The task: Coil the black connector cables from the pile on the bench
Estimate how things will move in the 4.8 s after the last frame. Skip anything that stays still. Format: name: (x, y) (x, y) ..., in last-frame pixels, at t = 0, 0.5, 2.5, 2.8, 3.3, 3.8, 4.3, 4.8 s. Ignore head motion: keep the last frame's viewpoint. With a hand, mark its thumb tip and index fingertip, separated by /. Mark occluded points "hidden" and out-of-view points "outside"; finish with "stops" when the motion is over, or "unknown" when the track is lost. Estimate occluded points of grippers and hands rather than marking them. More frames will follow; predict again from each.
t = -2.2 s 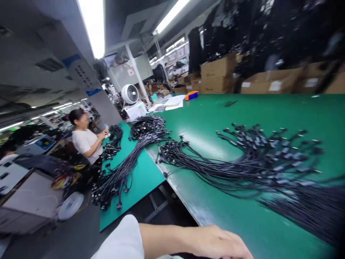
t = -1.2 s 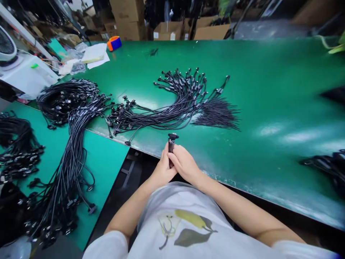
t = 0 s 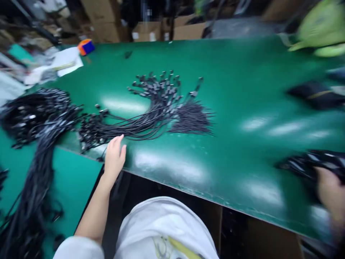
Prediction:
bundle of long black cables: (43, 160) (43, 160) (41, 194) (42, 189) (51, 182) outside (67, 115) (129, 100)
left hand: (124, 146)/(122, 136) (121, 124)/(123, 126) (50, 171)/(60, 168) (48, 168)/(65, 164) (70, 168)/(68, 161) (48, 195)/(85, 183) (44, 158)/(81, 152) (114, 119)/(114, 114)

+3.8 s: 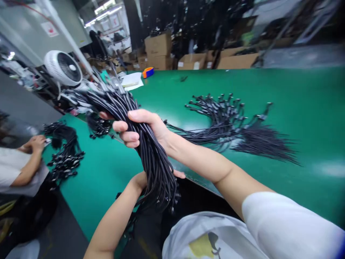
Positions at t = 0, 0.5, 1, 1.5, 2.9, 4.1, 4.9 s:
bundle of long black cables: (151, 151) (196, 112) (203, 110) (208, 118) (205, 116) stops
black connector cable: hidden hidden hidden hidden (233, 103) (301, 210) (252, 174)
left hand: (169, 173)/(182, 174) (175, 142)/(179, 146) (183, 127)/(181, 123) (192, 142)/(193, 122) (218, 116)/(212, 121) (333, 232)/(325, 233) (237, 170)/(239, 171)
right hand: (123, 112)/(115, 112) (214, 53)/(206, 56) (221, 92)/(219, 94) (213, 130)/(213, 118) (262, 99)/(266, 100) (329, 210)/(311, 208) unknown

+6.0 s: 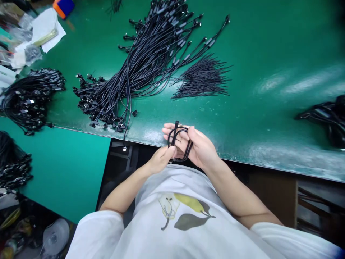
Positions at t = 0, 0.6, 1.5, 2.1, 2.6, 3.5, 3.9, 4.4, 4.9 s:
black connector cable: (180, 142) (185, 143) (175, 130) (182, 129) (190, 134) (183, 135) (184, 133) (176, 134) (181, 127)
black twist tie: hidden hidden (226, 88) (230, 86) (184, 132) hidden hidden hidden hidden
left hand: (175, 146)/(172, 158) (184, 142)/(193, 156) (180, 131)/(179, 138) (186, 131)/(184, 134) (190, 136)/(193, 130) (179, 141)/(183, 143) (180, 143)/(178, 147) (175, 135)/(180, 137) (182, 142)/(187, 148)
right hand: (188, 123)/(177, 131) (193, 109)/(180, 128) (222, 90)/(225, 93) (233, 91)/(238, 91) (195, 136)/(193, 136) (182, 145)/(179, 143) (183, 143)/(184, 142) (179, 125)/(184, 134) (184, 128)/(190, 136)

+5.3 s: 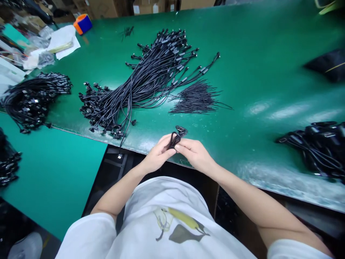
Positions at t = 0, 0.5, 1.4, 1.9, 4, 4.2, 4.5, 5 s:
black connector cable: (175, 140) (184, 140) (177, 143) (179, 141) hidden hidden hidden hidden
black connector cable: hidden hidden hidden hidden (148, 74) (124, 84) (136, 126) (159, 132)
left hand: (178, 151)/(181, 138) (178, 143)/(187, 137) (179, 136)/(175, 141) (173, 127)/(176, 133) (81, 149)/(80, 156) (107, 142)/(113, 147) (148, 142)/(152, 144) (155, 146)/(159, 142)
right hand: (175, 146)/(179, 153) (177, 149)/(174, 140) (186, 145)/(177, 136) (182, 144)/(179, 138) unknown

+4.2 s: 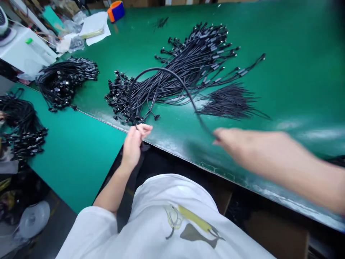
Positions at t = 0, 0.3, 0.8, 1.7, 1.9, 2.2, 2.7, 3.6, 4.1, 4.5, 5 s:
black connector cable: (170, 72) (171, 118) (192, 129) (186, 137) (179, 135) (169, 120) (194, 141) (204, 153) (202, 157) (207, 166) (200, 140)
left hand: (139, 130)/(143, 136) (180, 137)/(182, 141) (188, 142)/(191, 139) (172, 137)/(177, 144) (165, 134)/(166, 143) (152, 123)/(158, 119) (194, 142)/(195, 142) (198, 157)/(192, 167) (204, 159)/(201, 169) (213, 162)/(207, 170) (210, 146)/(201, 153)
right hand: (207, 150)/(212, 154) (213, 147)/(210, 152) (221, 156)/(219, 161) (236, 135)/(228, 133) (234, 137)/(228, 134) (244, 143)/(232, 137) (202, 146)/(201, 149) (218, 129)/(204, 137) (224, 126)/(203, 141) (224, 142)/(209, 149) (258, 120)/(254, 121)

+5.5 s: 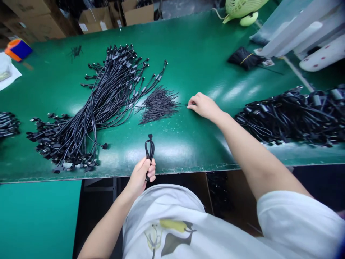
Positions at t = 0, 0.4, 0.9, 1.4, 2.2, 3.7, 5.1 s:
black connector cable: (150, 156) (150, 159) (152, 159) (153, 148) (156, 153) (151, 160) (344, 99)
black twist tie: (182, 105) (184, 105) (183, 120) hidden hidden hidden hidden
left hand: (153, 159)/(153, 164) (150, 161)/(153, 162) (155, 161)/(156, 152) (151, 157)/(155, 152) (153, 162)/(159, 161) (152, 171)/(152, 158) unknown
right hand: (189, 107)/(190, 107) (190, 108)/(192, 108) (186, 121)/(185, 121) (154, 165)/(149, 163) (157, 164)/(162, 165) (149, 163)/(158, 170) (331, 101)/(342, 91)

